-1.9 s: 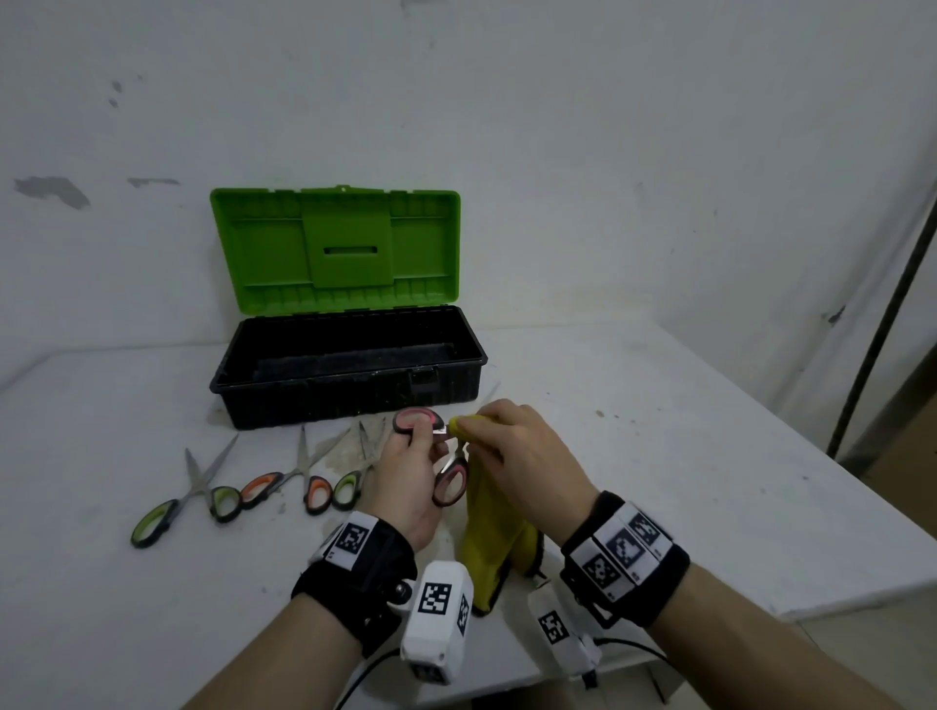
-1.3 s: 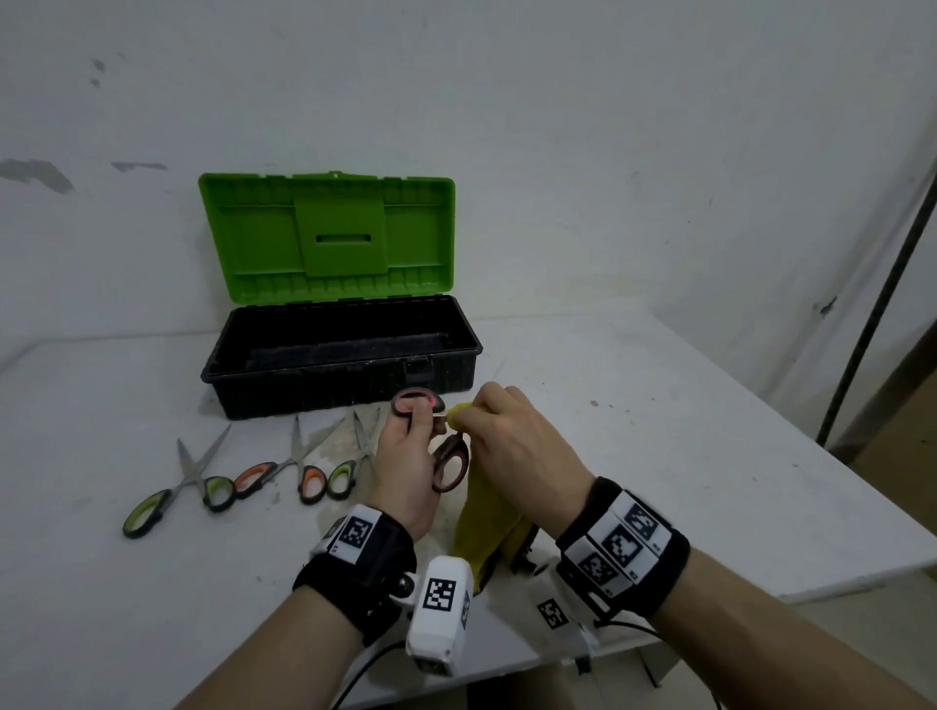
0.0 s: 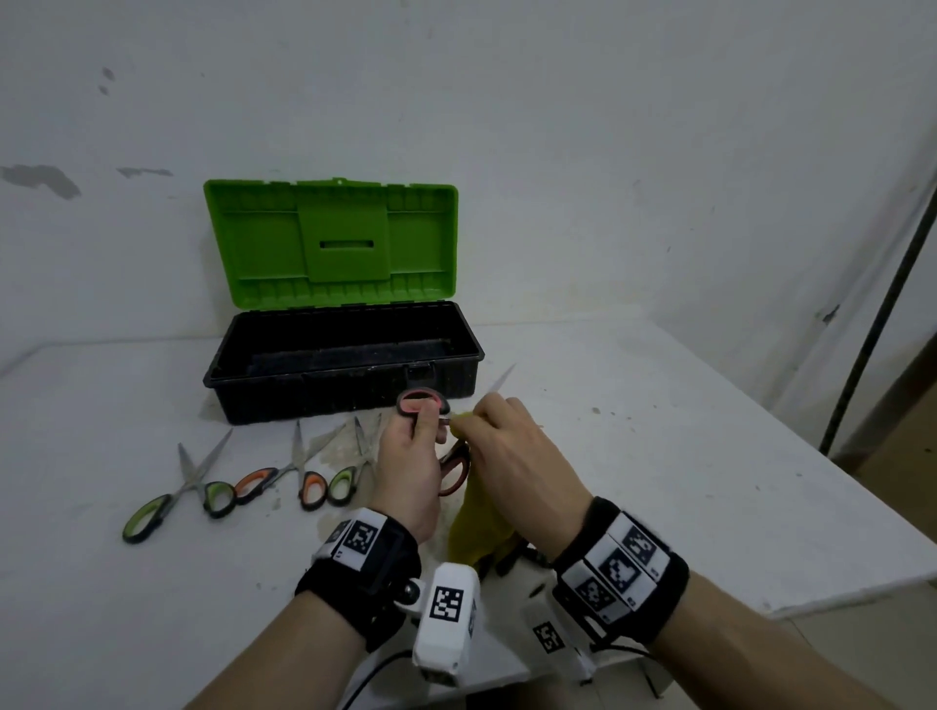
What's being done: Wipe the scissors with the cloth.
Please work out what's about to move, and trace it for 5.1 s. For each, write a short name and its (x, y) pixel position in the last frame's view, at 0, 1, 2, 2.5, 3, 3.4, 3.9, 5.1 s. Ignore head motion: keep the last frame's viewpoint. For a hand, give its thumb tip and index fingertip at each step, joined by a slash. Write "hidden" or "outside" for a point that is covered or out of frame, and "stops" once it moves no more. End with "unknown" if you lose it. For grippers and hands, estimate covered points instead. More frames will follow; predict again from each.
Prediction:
left hand: (426, 400)/(446, 408) (423, 399)/(448, 403) (415, 392)/(443, 402) (414, 397)/(452, 400) (426, 401)/(464, 404) (424, 402)/(462, 403) (420, 394)/(450, 390) (440, 397)/(461, 395)
right hand: (479, 451)/(460, 441) (496, 438)/(479, 433) (497, 448)/(476, 438) (480, 449)/(462, 444) (485, 449)/(462, 443) (489, 444)/(471, 440) (484, 455)/(459, 441) (482, 451)/(470, 447)

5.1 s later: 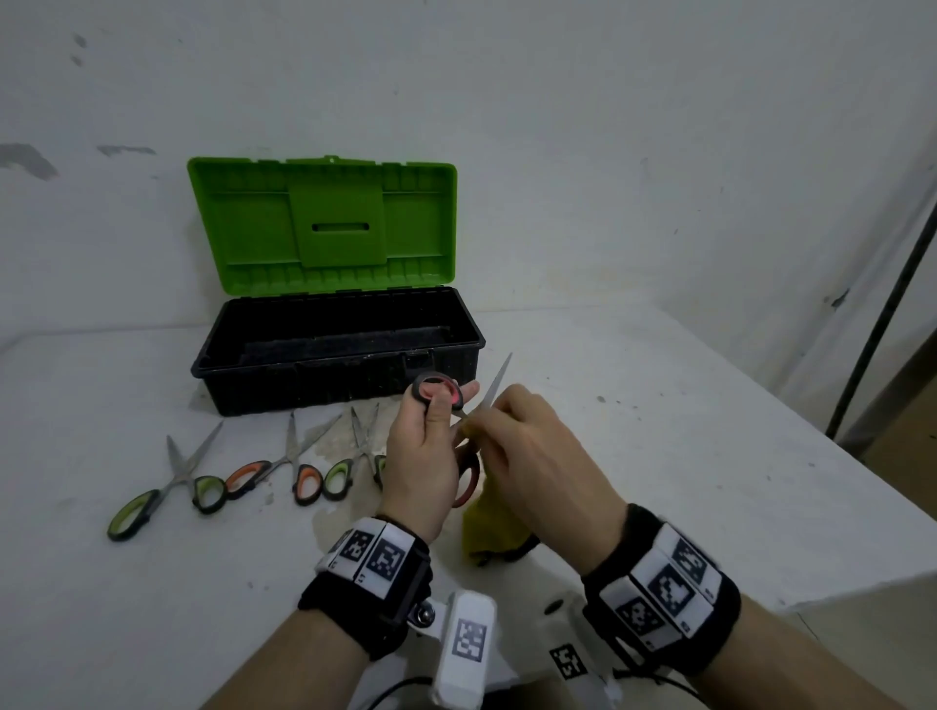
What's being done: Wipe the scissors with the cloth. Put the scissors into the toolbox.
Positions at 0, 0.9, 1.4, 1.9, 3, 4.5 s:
red-handled scissors: (463, 420) (468, 419) (441, 419) (434, 402) (450, 385) (432, 303)
yellow cloth: (493, 527) (491, 526) (549, 476) (544, 484) (534, 498) (534, 498)
left hand: (439, 387)/(462, 385) (445, 392)/(471, 388) (394, 396)/(415, 388) (386, 381)/(407, 377) (402, 409)/(419, 421) (226, 310)/(226, 309)
right hand: (485, 443)/(472, 440) (491, 435)/(476, 430) (559, 382)/(541, 380) (551, 397)/(545, 400) (463, 407)/(461, 425) (428, 315)/(459, 333)

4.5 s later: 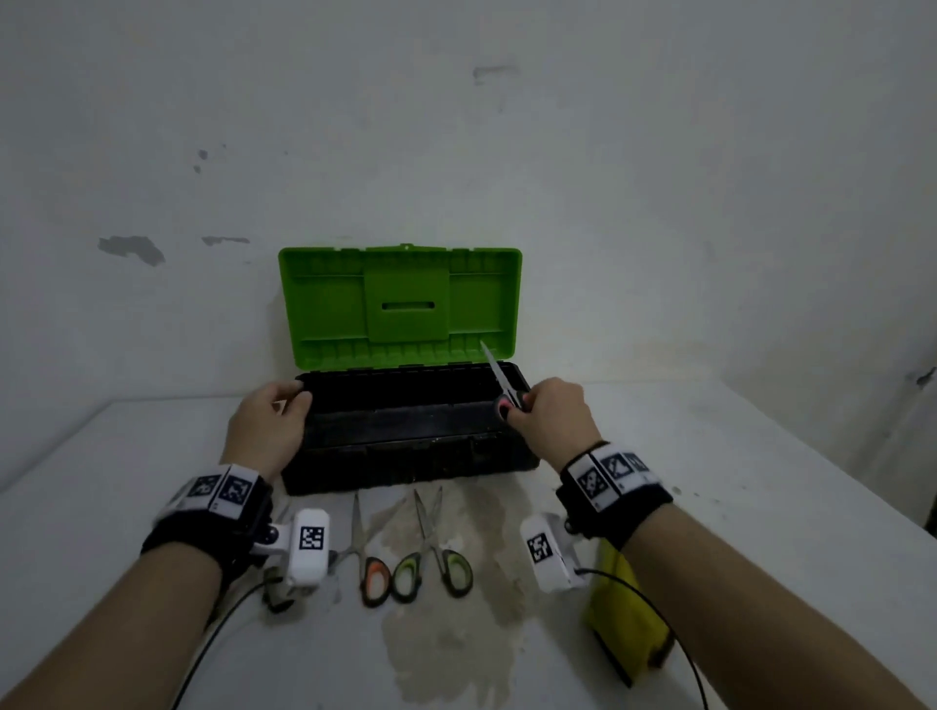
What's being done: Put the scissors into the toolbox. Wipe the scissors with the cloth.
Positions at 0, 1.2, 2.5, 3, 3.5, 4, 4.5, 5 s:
yellow cloth: (627, 618) (627, 618) (637, 597) (618, 588) (597, 645) (594, 634) (611, 661) (637, 623)
green-handled scissors: (430, 549) (430, 549) (435, 576) (452, 555) (532, 576) (554, 561) (579, 583) (561, 576)
left hand: (306, 394)/(305, 390) (294, 422)/(285, 410) (428, 568)/(405, 563) (432, 534)/(439, 548) (528, 562)/(508, 589) (539, 559)/(543, 586) (561, 558)/(561, 590) (541, 548)/(542, 576)
right hand: (501, 402)/(535, 423) (497, 413)/(513, 417) (642, 552)/(645, 562) (622, 495)/(615, 501) (567, 582)/(570, 573) (554, 570)/(547, 554) (595, 570)/(575, 559) (619, 543)/(605, 528)

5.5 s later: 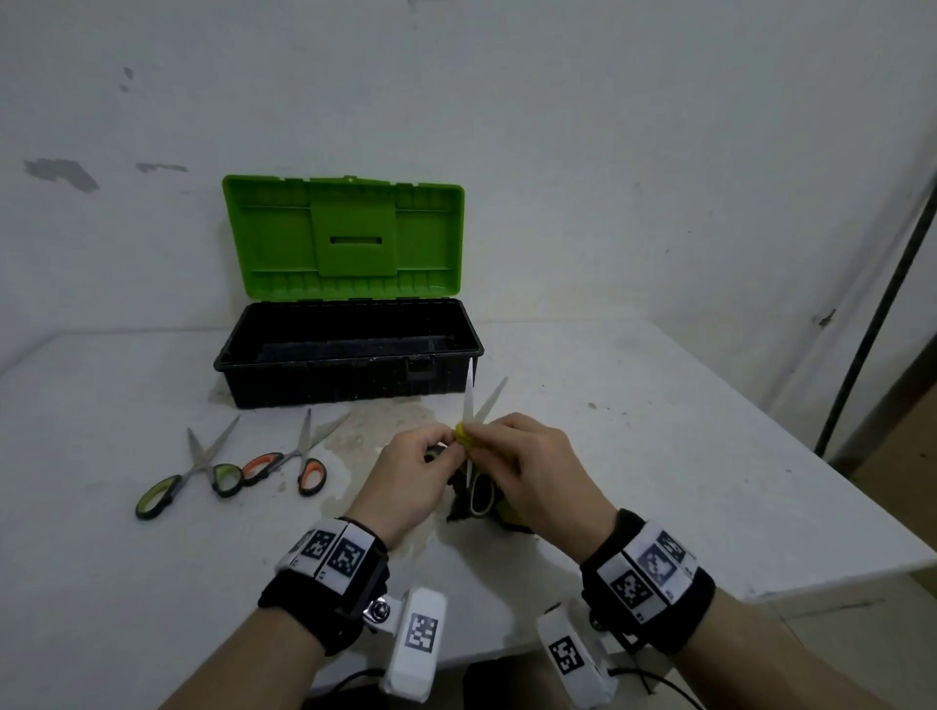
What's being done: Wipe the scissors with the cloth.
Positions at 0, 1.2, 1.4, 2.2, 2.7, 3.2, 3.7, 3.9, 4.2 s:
yellow cloth: (498, 495) (522, 440) (512, 512) (544, 450) (547, 464) (538, 480) (522, 494) (522, 491) (509, 483)
green-handled scissors: (468, 436) (464, 459) (468, 458) (464, 456) (461, 460) (465, 468) (468, 458) (467, 449) (459, 433)
left hand: (461, 441)/(466, 459) (465, 453)/(460, 476) (468, 454)/(463, 476) (467, 450)/(461, 471) (464, 454)/(457, 475) (468, 462)/(460, 478) (451, 461)/(457, 458) (454, 449)/(456, 439) (449, 427)/(451, 424)
right hand: (475, 448)/(461, 428) (515, 406)/(508, 412) (481, 450)/(473, 451) (534, 389)/(524, 405) (539, 403)/(530, 410) (533, 411)/(523, 423) (505, 426)/(502, 440) (507, 423)/(499, 434) (499, 414)/(490, 418)

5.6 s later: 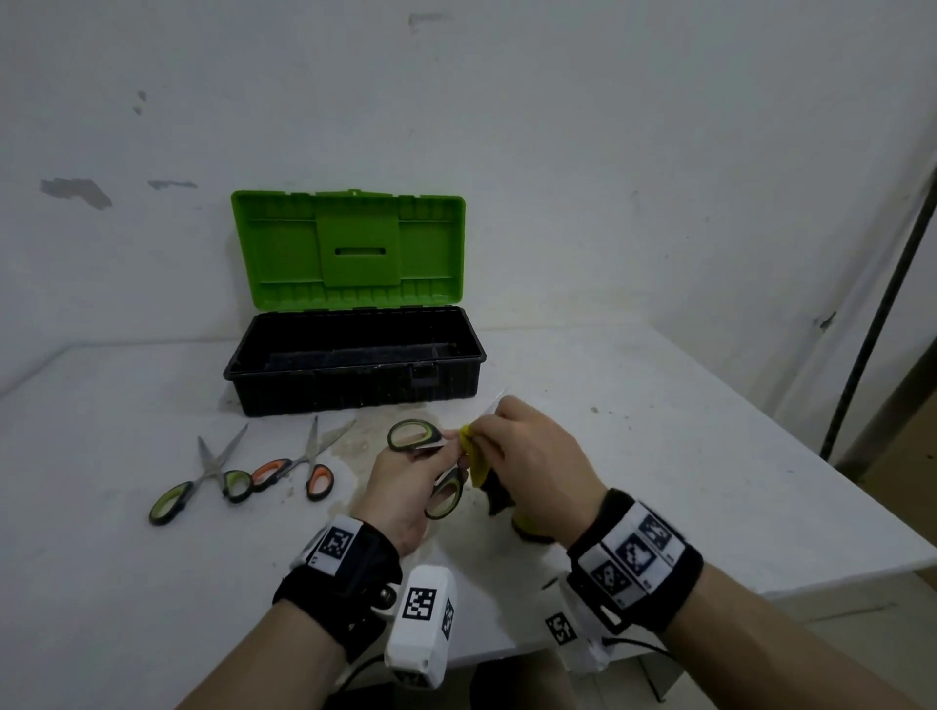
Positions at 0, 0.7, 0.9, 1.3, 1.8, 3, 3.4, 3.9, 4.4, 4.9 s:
yellow cloth: (501, 487) (506, 481) (511, 450) (521, 461) (528, 455) (474, 486) (475, 487) (500, 477) (513, 512) (518, 510)
green-handled scissors: (444, 452) (453, 446) (451, 440) (454, 444) (455, 442) (438, 448) (443, 455) (467, 446) (472, 447) (475, 448)
left hand: (459, 442)/(462, 436) (460, 438)/(462, 437) (455, 433)/(459, 431) (456, 438)/(460, 435) (456, 438)/(462, 435) (449, 433)/(462, 427) (450, 429)/(470, 434) (432, 433)/(451, 440) (448, 433)/(463, 438) (438, 436)/(454, 437)
right hand: (478, 453)/(480, 450) (499, 407)/(498, 422) (502, 397)/(500, 413) (510, 390)/(507, 399) (519, 383)/(515, 392) (459, 452)/(469, 447) (479, 458)/(467, 434) (511, 434)/(503, 428) (481, 460)/(474, 453) (496, 445)/(480, 444)

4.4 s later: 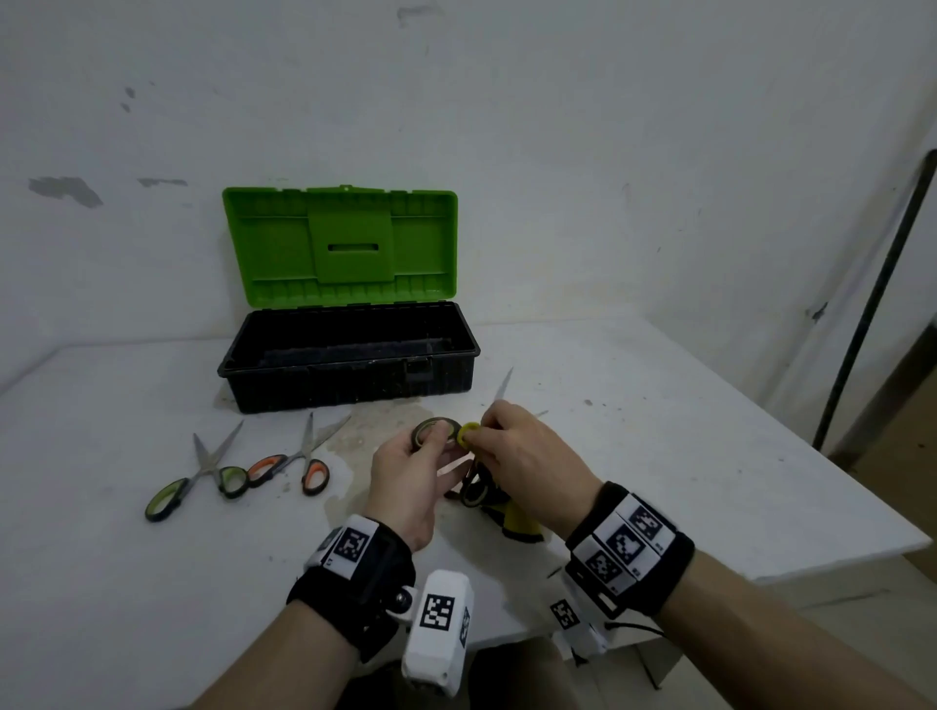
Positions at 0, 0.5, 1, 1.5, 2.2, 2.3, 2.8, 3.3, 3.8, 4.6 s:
yellow cloth: (507, 502) (512, 500) (518, 503) (530, 496) (531, 520) (533, 531) (530, 511) (524, 518) (527, 514) (537, 521)
right hand: (475, 452)/(468, 445) (489, 437)/(474, 437) (486, 441)/(474, 443) (499, 424)/(488, 428) (491, 465)/(477, 469) (488, 478)/(473, 484) (487, 442)/(476, 448) (482, 452)/(470, 457) (488, 441)/(479, 450) (492, 454)/(479, 456)

